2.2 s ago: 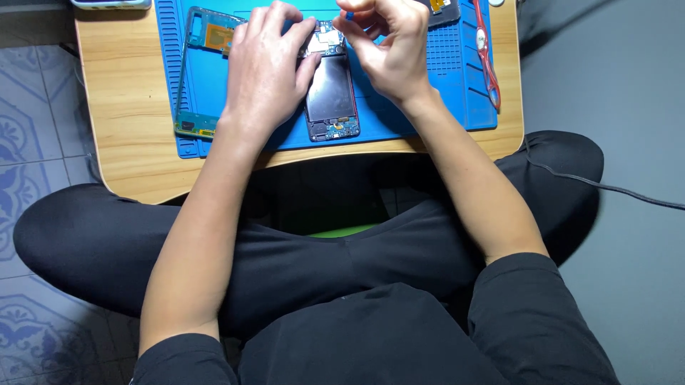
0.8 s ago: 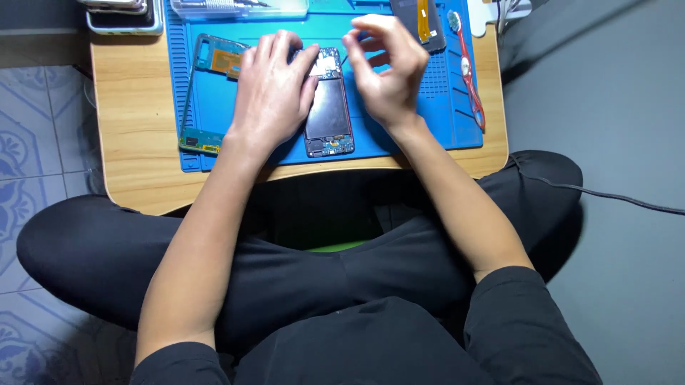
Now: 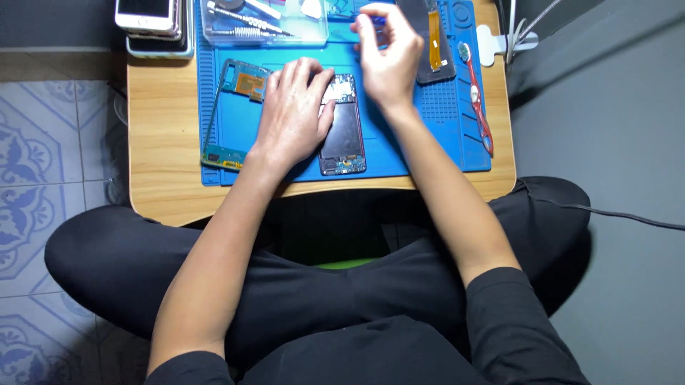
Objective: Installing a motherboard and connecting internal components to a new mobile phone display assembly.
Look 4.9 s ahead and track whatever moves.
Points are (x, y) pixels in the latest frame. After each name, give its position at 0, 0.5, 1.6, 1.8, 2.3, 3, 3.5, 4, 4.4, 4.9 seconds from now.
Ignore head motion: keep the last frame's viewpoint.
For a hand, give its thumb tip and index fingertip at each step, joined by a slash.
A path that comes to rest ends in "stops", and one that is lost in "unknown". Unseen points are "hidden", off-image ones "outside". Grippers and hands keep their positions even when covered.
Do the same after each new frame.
blue precision screwdriver: (376, 22) (358, 23) (388, 66) (391, 65) (388, 66) (387, 64) (388, 64) (362, 77) stops
left hand: (332, 99)/(328, 68) (331, 99)/(328, 65) (356, 90)/(357, 79) (352, 92)/(353, 81) (355, 88)/(355, 79) (353, 87)/(356, 80) (362, 96)/(348, 69) (333, 106)/(334, 96) (325, 108)/(324, 83) (328, 111)/(323, 85)
right hand: (358, 19)/(357, 10) (347, 23)/(347, 16) (394, 56)/(395, 55) (395, 56)/(396, 55) (393, 59)/(393, 54) (392, 54)/(391, 53) (393, 53)/(395, 52) (352, 75)/(356, 78) stops

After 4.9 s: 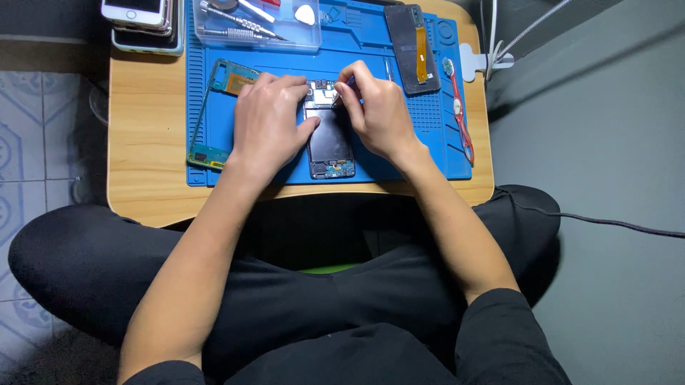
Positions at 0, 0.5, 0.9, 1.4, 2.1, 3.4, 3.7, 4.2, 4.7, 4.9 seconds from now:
blue precision screwdriver: (347, 84) (348, 85) (350, 83) (351, 83) (349, 87) (368, 79) (367, 80) (393, 63) (387, 66) (386, 66)
teal phone midframe: (222, 115) (222, 115) (222, 115) (222, 115) (222, 115) (242, 121) (280, 114) (333, 130) stops
left hand: (310, 115)/(305, 88) (313, 116)/(305, 91) (313, 116)/(305, 91) (313, 117)/(305, 93) (318, 121)/(303, 100) (251, 105)/(235, 53) (263, 69)/(261, 38) (307, 90)/(302, 64) (313, 88)/(310, 69) (312, 88)/(311, 70)
right hand: (338, 85)/(341, 84) (339, 82)/(342, 83) (341, 83)/(343, 83) (341, 83)/(344, 83) (340, 86)/(344, 85) (371, 65)/(371, 66) (368, 69)/(367, 69) (397, 49)/(398, 48) (389, 53)/(390, 52) (388, 53)/(389, 53)

